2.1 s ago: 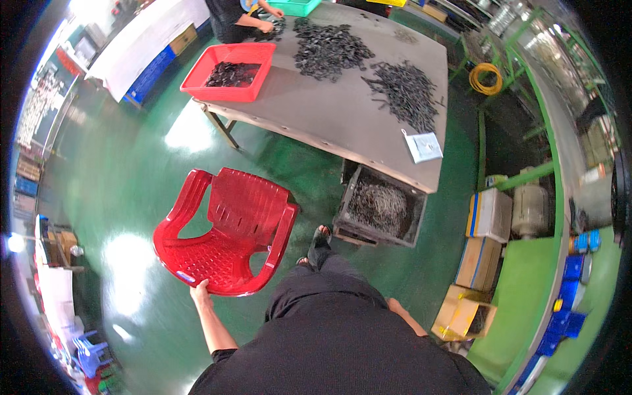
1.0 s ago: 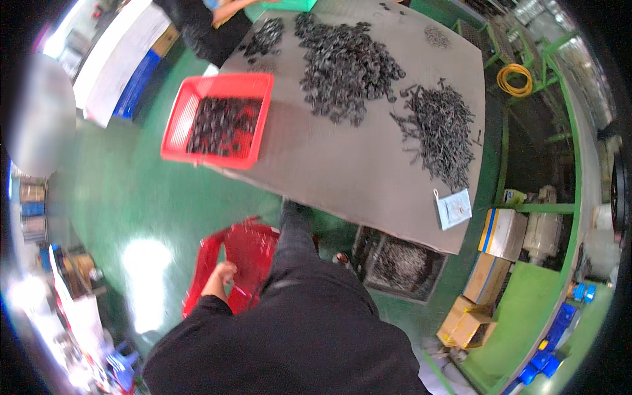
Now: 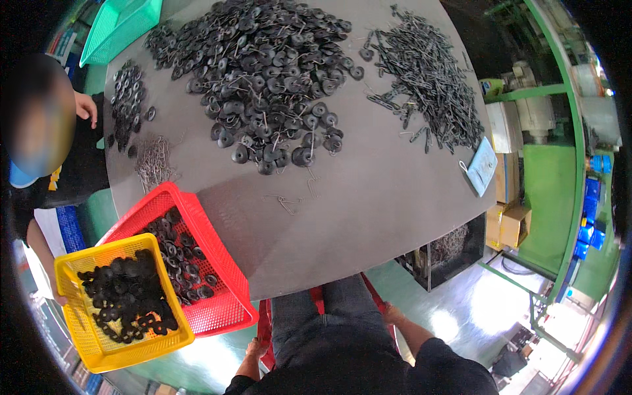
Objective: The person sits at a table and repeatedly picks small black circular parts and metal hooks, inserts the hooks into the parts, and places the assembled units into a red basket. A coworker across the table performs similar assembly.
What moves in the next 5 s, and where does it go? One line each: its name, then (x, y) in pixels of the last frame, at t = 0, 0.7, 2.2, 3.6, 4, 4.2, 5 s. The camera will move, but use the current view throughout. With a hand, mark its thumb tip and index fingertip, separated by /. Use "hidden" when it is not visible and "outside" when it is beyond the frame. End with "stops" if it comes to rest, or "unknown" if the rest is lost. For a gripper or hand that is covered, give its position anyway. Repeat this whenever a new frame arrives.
red plastic chair: (316, 311) (387, 294) stops
left hand: (271, 343)/(260, 338) (291, 295)/(297, 285) (289, 244)/(273, 225) (289, 167)/(285, 155) (313, 163)/(305, 155) (325, 173)/(322, 165) (296, 164)/(293, 160)
right hand: (379, 314)/(386, 303) (350, 59)/(365, 44) (319, 85)/(332, 65) (311, 149)/(316, 144) (348, 176)/(353, 169) (341, 174)/(347, 167) (355, 163)/(358, 158)

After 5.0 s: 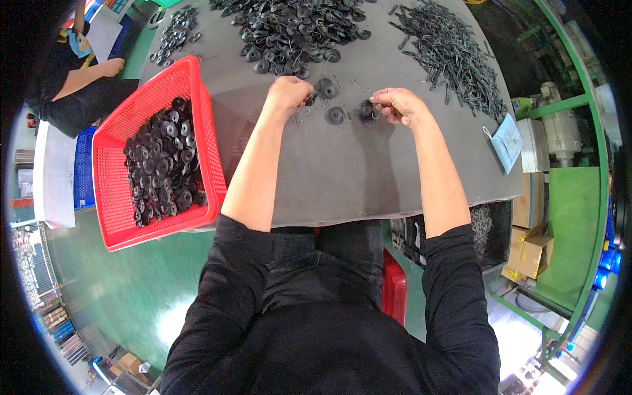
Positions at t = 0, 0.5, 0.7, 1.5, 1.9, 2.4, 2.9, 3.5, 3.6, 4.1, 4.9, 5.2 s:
black plastic disc: hidden hidden (302, 143) (302, 143) (302, 143) (285, 123) (284, 118) (298, 105) (300, 103) hidden hidden hidden
black plastic disc: (326, 88) (326, 88) (326, 88) (326, 88) (326, 88) (326, 88) (326, 88) (381, 85) (382, 100) hidden hidden hidden
black plastic disc: hidden hidden hidden hidden (360, 105) (360, 105) (360, 105) (360, 105) (360, 105) (368, 116) hidden hidden
left hand: (311, 91)/(310, 91) (310, 93)/(315, 80) (302, 97)/(302, 88) (334, 102)/(327, 96) (291, 108)/(277, 93) (295, 122)/(290, 118) (284, 99)/(289, 106) (311, 90)/(307, 89) (309, 83)/(313, 86) (335, 121)/(324, 112) (208, 145)/(204, 129) (309, 106)/(292, 87)
right hand: (370, 97)/(374, 96) (327, 101)/(335, 97) (337, 88)/(340, 88) (344, 93)/(342, 91) (359, 125)/(359, 117) (365, 109)/(369, 113) (346, 96)/(354, 86) (376, 74)/(372, 79) (366, 91)/(370, 91) (364, 127)/(372, 111) (240, 97)/(255, 61) (346, 100)/(359, 80)

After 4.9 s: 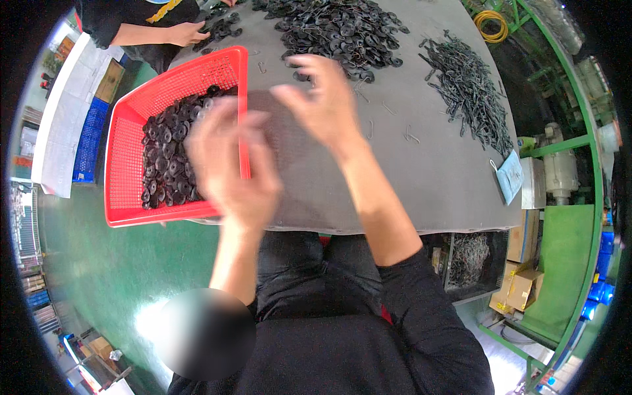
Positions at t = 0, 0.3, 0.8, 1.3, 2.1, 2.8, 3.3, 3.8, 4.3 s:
left hand: (256, 133)/(257, 115) (337, 119)/(323, 98) (338, 149)/(345, 132) (289, 136)/(290, 117) (349, 91)/(344, 74) (323, 126)/(330, 119) (334, 120)/(330, 110) (330, 103)/(328, 96) (339, 125)/(333, 113)
right hand: (286, 96)/(305, 65) (371, 119)/(385, 102) (364, 142)/(360, 124) (412, 148)/(416, 132) (439, 154)/(445, 143) (367, 82)/(372, 73) (384, 97)/(387, 94) (381, 108)/(387, 104) (379, 91)/(381, 90)

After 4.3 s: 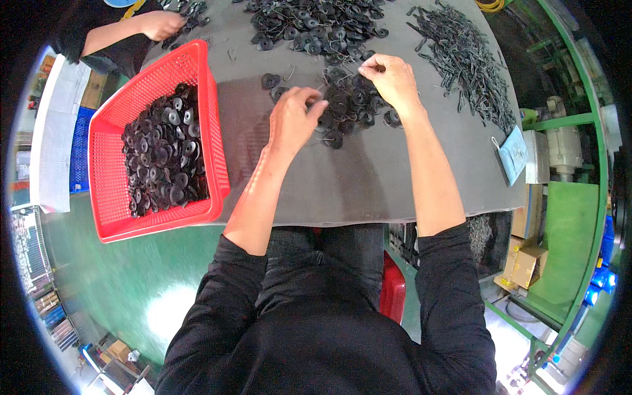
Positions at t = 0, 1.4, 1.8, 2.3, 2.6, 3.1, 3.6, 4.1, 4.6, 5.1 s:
left hand: (321, 108)/(315, 95) (322, 125)/(328, 114) (317, 91)/(313, 86) (348, 120)/(341, 106) (335, 97)/(333, 91) (302, 81)/(303, 75) (358, 101)/(362, 97) (318, 83)/(311, 69) (335, 116)/(337, 109) (363, 127)/(362, 118)
right hand: (365, 68)/(367, 66) (376, 118)/(378, 106) (367, 104)/(368, 101) (401, 106)/(396, 107) (406, 95)/(401, 98) (357, 81)/(362, 77) (400, 113)/(400, 110) (384, 105)/(388, 103) (380, 105)/(386, 101) (402, 113)/(406, 108)

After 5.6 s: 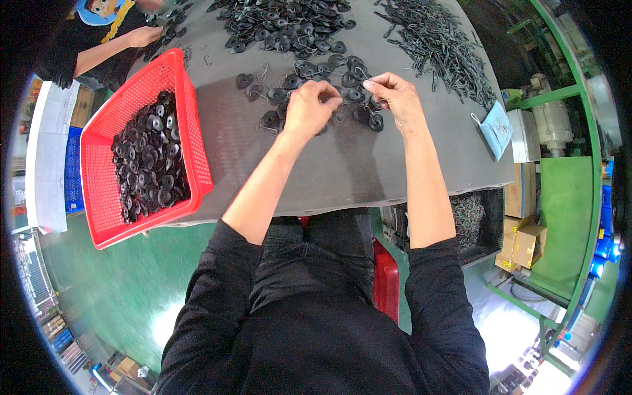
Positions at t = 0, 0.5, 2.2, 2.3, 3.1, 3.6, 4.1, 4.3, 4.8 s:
left hand: (338, 101)/(334, 96) (304, 82)/(301, 90) (363, 73)/(358, 65) (356, 62)/(353, 58) (337, 65)/(333, 59) (306, 64)/(308, 65) (299, 57)/(300, 67) (324, 65)/(321, 64) (329, 72)/(321, 68)
right hand: (365, 85)/(368, 84) (376, 93)/(380, 91) (383, 94)/(395, 106) (385, 91)/(395, 102) (371, 61)/(372, 59) (361, 57)/(361, 52) (358, 56)/(363, 53) (361, 55)/(363, 58) (341, 79)/(353, 72)

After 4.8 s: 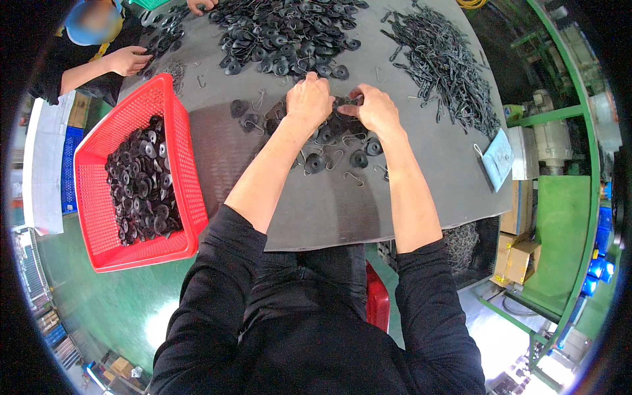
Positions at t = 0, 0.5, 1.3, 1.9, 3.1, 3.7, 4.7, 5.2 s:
handful of black discs: hidden hidden hidden (354, 147) (341, 155) (329, 148) (325, 167) (136, 185)
black plastic disc: (358, 159) (358, 159) (358, 159) (358, 159) (358, 159) (358, 159) (383, 168) (197, 145)
left hand: (331, 98)/(322, 93) (353, 98)/(338, 91) (373, 118)/(365, 126) (360, 130)/(371, 136) (350, 134)/(359, 134) (341, 125)/(343, 136) (339, 140)/(342, 148) (140, 175)/(137, 178)
right hand: (343, 107)/(356, 98) (359, 117)/(369, 108) (404, 123)/(406, 116) (376, 148)/(375, 142) (365, 138)/(367, 133) (375, 139)/(390, 128) (389, 169)/(396, 165) (201, 150)/(215, 131)

